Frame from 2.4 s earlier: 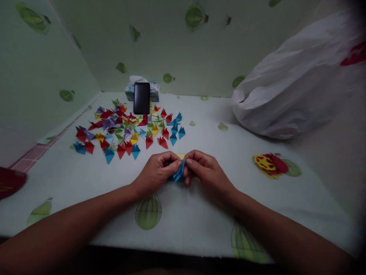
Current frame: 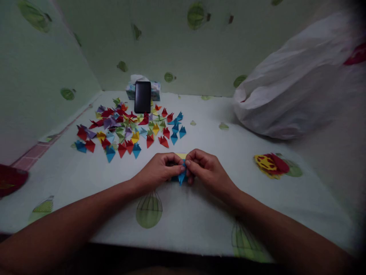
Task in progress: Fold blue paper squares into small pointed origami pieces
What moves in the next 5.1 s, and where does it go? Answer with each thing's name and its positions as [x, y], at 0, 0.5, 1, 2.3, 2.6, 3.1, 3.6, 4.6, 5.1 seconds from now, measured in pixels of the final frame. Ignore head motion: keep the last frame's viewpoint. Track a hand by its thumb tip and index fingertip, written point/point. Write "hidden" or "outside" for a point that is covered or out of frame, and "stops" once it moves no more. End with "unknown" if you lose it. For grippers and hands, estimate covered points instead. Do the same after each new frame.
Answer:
folded blue origami paper: [182, 173] [180, 168] [182, 167] [186, 161] [186, 158] [185, 159] [185, 157] [186, 157] [183, 156]
left hand: [187, 169]/[184, 170] [186, 161]/[182, 163] [184, 165]/[181, 160] [181, 162]/[182, 166] [182, 162]/[182, 163] [185, 160]/[182, 161] [181, 160]/[181, 161] [187, 165]/[183, 160] [185, 161]/[181, 162]
right hand: [184, 162]/[187, 165] [181, 165]/[185, 166] [184, 166]/[187, 166] [186, 161]/[190, 159] [187, 159]/[190, 155] [185, 161]/[188, 161] [187, 163]/[187, 162] [189, 164]/[193, 169] [185, 160]/[189, 155]

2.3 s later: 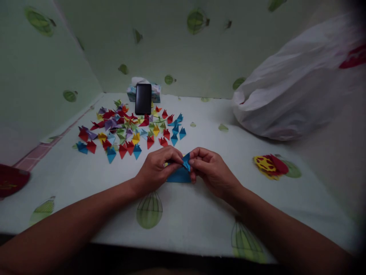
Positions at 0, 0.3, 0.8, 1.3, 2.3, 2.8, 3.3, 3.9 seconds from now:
left hand: [182, 162]/[183, 167] [182, 162]/[182, 163] [185, 161]/[182, 161] [181, 161]/[181, 161] [187, 165]/[183, 160] [185, 162]/[181, 163] [185, 163]/[180, 157] [183, 162]/[181, 162]
right hand: [186, 161]/[190, 160] [187, 159]/[190, 156] [185, 162]/[188, 162] [187, 163]/[187, 162] [189, 164]/[193, 169] [186, 161]/[189, 156] [185, 164]/[189, 164] [188, 157]/[191, 157]

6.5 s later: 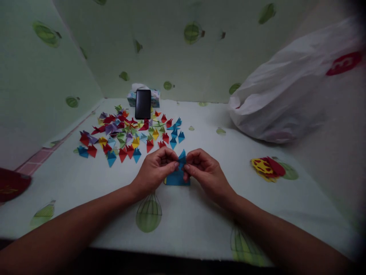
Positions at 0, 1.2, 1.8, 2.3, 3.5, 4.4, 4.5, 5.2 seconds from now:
folded blue origami paper: [182, 160] [185, 166] [186, 166] [183, 169] [182, 166] [183, 168] [183, 168] [185, 162]
left hand: [180, 164]/[176, 160] [186, 170]/[179, 173] [187, 168]/[179, 174] [184, 163]/[180, 169] [183, 163]/[179, 168] [182, 161]/[178, 170] [183, 162]/[179, 171] [183, 159]/[180, 169]
right hand: [183, 166]/[188, 163] [183, 162]/[187, 169] [187, 157]/[193, 168] [185, 158]/[191, 171] [181, 165]/[188, 171] [184, 161]/[187, 171] [184, 161]/[186, 171] [189, 157]/[191, 164]

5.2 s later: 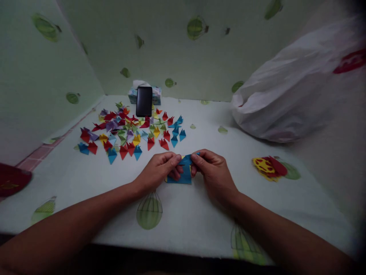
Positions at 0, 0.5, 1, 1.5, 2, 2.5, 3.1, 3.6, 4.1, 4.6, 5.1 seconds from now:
folded blue origami paper: [186, 160] [187, 160] [186, 161] [185, 163] [186, 159] [179, 156] [183, 160] [182, 160] [183, 160] [182, 159] [185, 161]
left hand: [185, 157]/[182, 167] [184, 158]/[180, 168] [187, 164]/[180, 164] [185, 163]/[179, 169] [181, 158]/[181, 157] [180, 158]/[176, 161] [185, 163]/[180, 164] [184, 162]/[177, 158] [183, 161]/[179, 155] [183, 160]/[177, 154] [184, 164]/[181, 158]
right hand: [190, 155]/[192, 162] [191, 155]/[191, 163] [188, 157]/[189, 163] [186, 158]/[189, 165] [190, 153]/[192, 165] [187, 156]/[187, 164] [183, 162]/[189, 165] [184, 163]/[188, 160] [184, 161]/[189, 156] [185, 161]/[188, 157] [182, 165]/[186, 161]

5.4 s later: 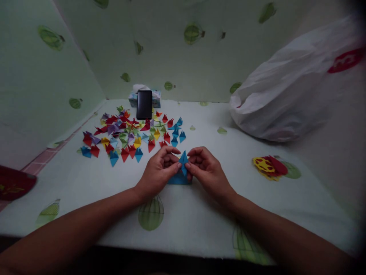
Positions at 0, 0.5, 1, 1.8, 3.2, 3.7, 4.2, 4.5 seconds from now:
left hand: [183, 164]/[179, 154] [184, 164]/[179, 161] [184, 164]/[181, 160] [183, 164]/[181, 161] [184, 162]/[178, 163] stops
right hand: [184, 163]/[189, 157] [184, 164]/[189, 159] [185, 163]/[189, 158] [186, 164]/[187, 152] [183, 167]/[187, 157] [183, 167]/[188, 158] [186, 162]/[188, 161] [184, 164]/[190, 166]

